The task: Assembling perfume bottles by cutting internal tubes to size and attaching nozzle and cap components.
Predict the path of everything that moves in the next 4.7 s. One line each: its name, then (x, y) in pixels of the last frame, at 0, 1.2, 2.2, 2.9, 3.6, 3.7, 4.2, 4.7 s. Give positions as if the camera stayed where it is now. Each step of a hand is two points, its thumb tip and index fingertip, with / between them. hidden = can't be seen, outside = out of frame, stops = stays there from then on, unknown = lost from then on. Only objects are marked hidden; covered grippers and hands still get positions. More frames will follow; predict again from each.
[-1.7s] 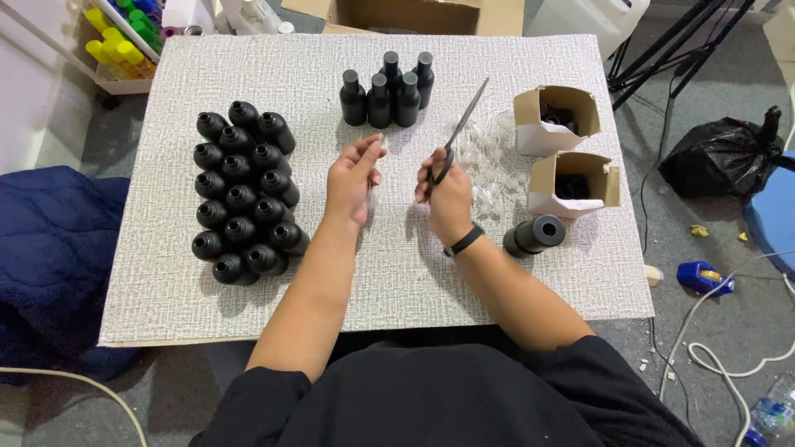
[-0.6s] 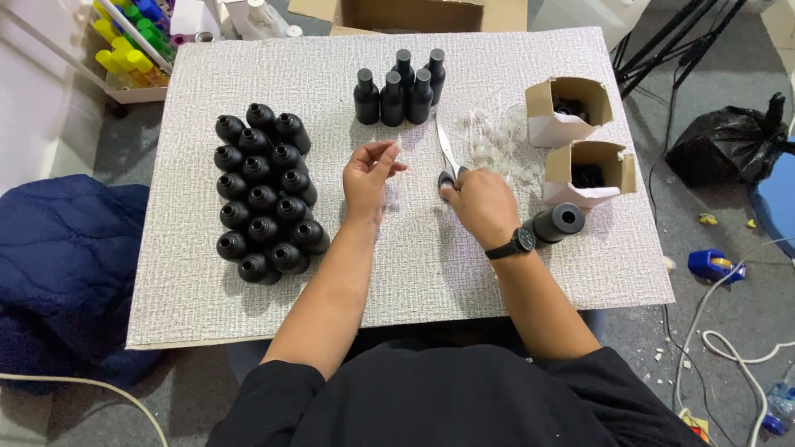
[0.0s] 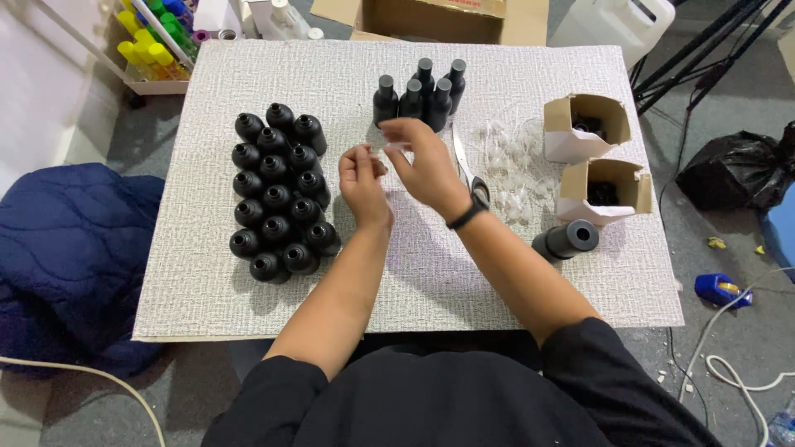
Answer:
black perfume bottle: (311, 134) (384, 161) (397, 169) (394, 149) (392, 152) (391, 151) (393, 154) (396, 159)
clear spray pump with dip tube: (374, 153) (356, 185) (464, 142) (483, 130) (486, 132) (486, 133) (489, 131) (479, 139)
left hand: (359, 149)/(367, 151) (332, 161)/(345, 156) (435, 189)/(385, 148) (417, 156)/(387, 120) (406, 154)/(391, 131) (403, 154)/(388, 130) (407, 156)/(393, 133) (406, 154)/(399, 140)
right hand: (387, 147)/(382, 124) (387, 173)/(383, 141) (475, 135)/(469, 130) (499, 133)/(497, 123) (503, 135)/(499, 124) (504, 135)/(499, 124) (509, 137)/(505, 126) (486, 140)/(482, 131)

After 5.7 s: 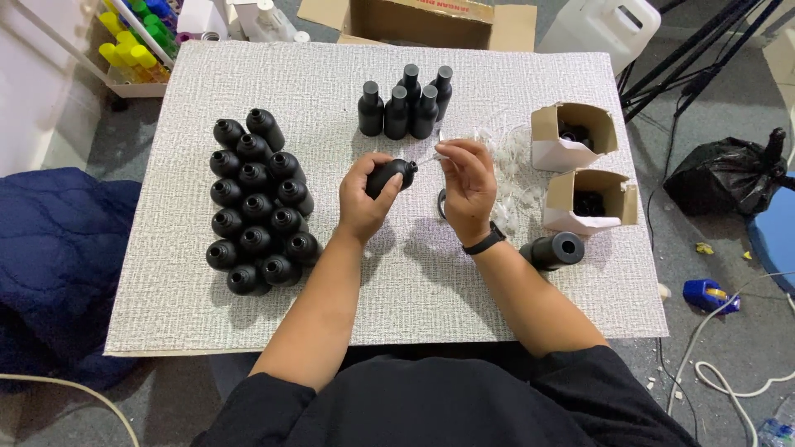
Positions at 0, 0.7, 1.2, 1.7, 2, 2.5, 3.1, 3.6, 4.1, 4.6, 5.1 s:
black perfume bottle: (389, 179) (390, 180) (390, 179) (392, 180) (392, 182) (393, 184) (393, 187) (401, 194) stops
clear spray pump with dip tube: (439, 154) (436, 151) (427, 158) (420, 166) (418, 167) (418, 170) (414, 172) (418, 167) (417, 167) (414, 167) (408, 168)
left hand: (401, 174)/(394, 162) (401, 173)/(395, 165) (401, 170)/(396, 167) (400, 167)/(398, 168) (395, 168)/(397, 171) (394, 169)/(397, 175) (394, 168)/(398, 183) (396, 164)/(414, 185) (394, 161)/(418, 187) (393, 160)/(415, 189) (402, 166)/(411, 180)
right hand: (445, 157)/(436, 146) (446, 155)/(436, 148) (437, 158)/(426, 155) (424, 168)/(423, 151) (418, 171)/(421, 160) (414, 174)/(418, 163) (413, 175)/(414, 168) (421, 167)/(418, 165) (424, 165)/(417, 154) (419, 165)/(411, 161) (411, 174)/(407, 162)

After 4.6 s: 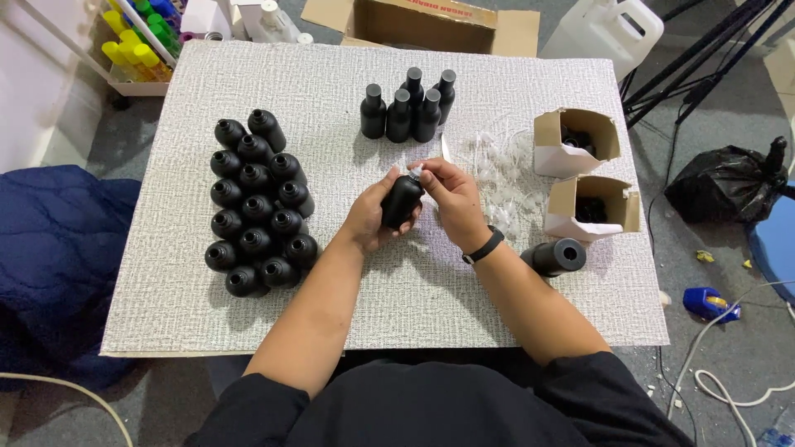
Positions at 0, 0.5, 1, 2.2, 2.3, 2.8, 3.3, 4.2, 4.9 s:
black perfume bottle: (401, 201) (399, 202) (403, 202) (406, 176) (408, 176) (412, 177) (408, 176) (408, 197) (408, 194)
clear spray pump with dip tube: (416, 171) (411, 172) (412, 173) (409, 145) (413, 146) (416, 148) (410, 143) (401, 166) (402, 165)
left hand: (395, 164)/(416, 193) (404, 170)/(413, 184) (412, 177)/(416, 190) (397, 170)/(397, 161) (401, 172)/(398, 162) (414, 178)/(403, 163) (399, 162)/(398, 156) (396, 163)/(392, 161) (400, 163)/(399, 161)
right hand: (422, 170)/(413, 166) (413, 179)/(410, 166) (415, 176)/(410, 171) (410, 185)/(417, 151) (414, 182)/(419, 152) (436, 170)/(425, 152) (415, 179)/(416, 146) (417, 182)/(400, 172) (403, 189)/(397, 173)

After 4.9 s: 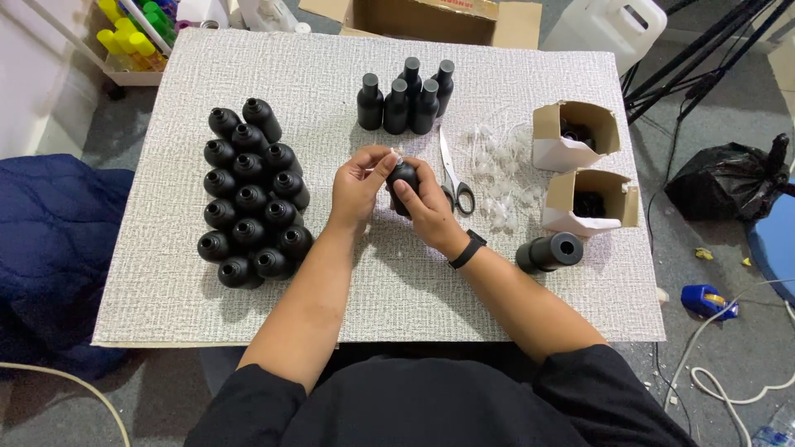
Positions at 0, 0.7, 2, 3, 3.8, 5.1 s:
black perfume bottle: (404, 187) (403, 189) (404, 194) (420, 204) stops
clear spray pump with dip tube: (397, 158) (402, 157) (408, 181) (423, 191) stops
left hand: (396, 155)/(395, 153) (392, 150)/(406, 149) (408, 221)/(407, 168) (410, 279)/(412, 250) (469, 317)/(465, 261) (424, 225)/(402, 192)
right hand: (399, 182)/(392, 165) (412, 178)/(395, 167) (401, 211)/(406, 165) (596, 201)/(589, 196) (584, 207)/(580, 195) (610, 181)/(609, 179)

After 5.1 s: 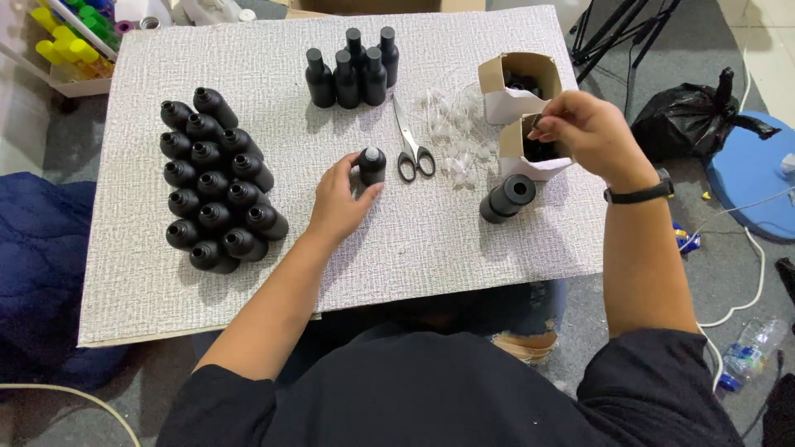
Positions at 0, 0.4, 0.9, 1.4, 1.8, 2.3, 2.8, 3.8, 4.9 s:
black perfume bottle: (371, 168) (366, 170) (348, 170) (355, 178) (353, 178) (347, 171) (347, 174) (339, 175) (332, 172)
clear spray pump with dip tube: (371, 153) (365, 157) (361, 148) (373, 153) (372, 152) (365, 149) (371, 151) (365, 158) (355, 154)
small black collar cap: (538, 124) (470, 141) (384, 133) (384, 137) (386, 134) (389, 137) (380, 143) (374, 152) (382, 147)
left hand: (382, 187)/(358, 160) (378, 183)/(359, 165) (357, 176)/(349, 156) (361, 178)/(359, 163) (358, 176)/(359, 161) (353, 174)/(345, 158) (354, 174)/(344, 162) (348, 171)/(338, 161) (338, 163)/(336, 161)
right hand: (542, 122)/(542, 120) (485, 128)/(472, 145) (382, 140)/(382, 137) (376, 155)/(380, 137) (379, 153)/(383, 135) (384, 147)/(396, 129) (382, 151)/(383, 135) (378, 159)/(378, 144) (386, 148)/(389, 152)

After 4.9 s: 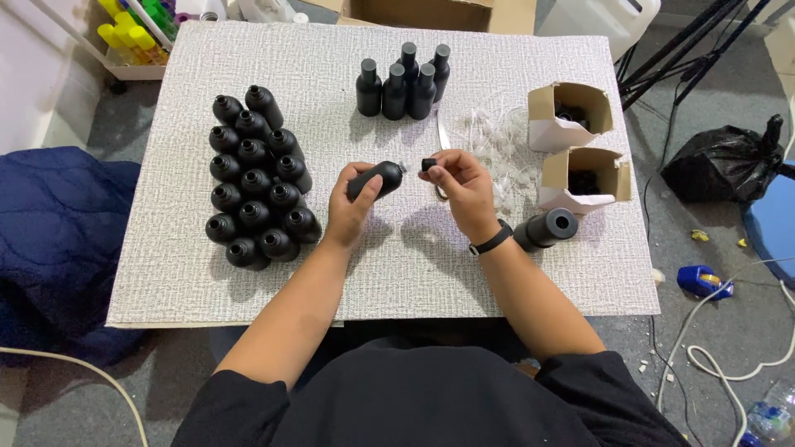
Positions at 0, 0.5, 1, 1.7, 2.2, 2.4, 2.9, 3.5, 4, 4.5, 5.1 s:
black perfume bottle: (375, 183) (375, 182) (379, 180) (387, 186) (391, 190) (389, 188) (385, 190) (384, 195) (385, 196) (384, 190) (374, 183)
clear spray pump with dip tube: (401, 168) (402, 168) (400, 160) (411, 169) (420, 174) (418, 174) (415, 178) (413, 187) (413, 188) (411, 181) hidden
small black collar cap: (429, 164) (454, 166) (442, 161) (442, 162) (434, 166) (428, 172) (423, 177) (422, 185) (422, 186) (420, 178) (406, 166)
left hand: (383, 175)/(380, 172) (381, 175)/(378, 172) (387, 183)/(377, 169) (402, 195)/(385, 169) (407, 201)/(391, 171) (405, 200)/(389, 171) (400, 198)/(388, 172) (404, 201)/(389, 181) (405, 201)/(390, 184) (405, 193)/(388, 178) (390, 182)/(377, 174)
right hand: (433, 165)/(435, 169) (468, 156)/(455, 168) (439, 169)/(461, 158) (441, 171)/(458, 141) (438, 168)/(436, 154) (428, 176)/(428, 163) (422, 182)/(426, 167) (417, 188)/(419, 174) (419, 187)/(416, 178) (418, 183)/(417, 166) (526, 189)/(541, 162)

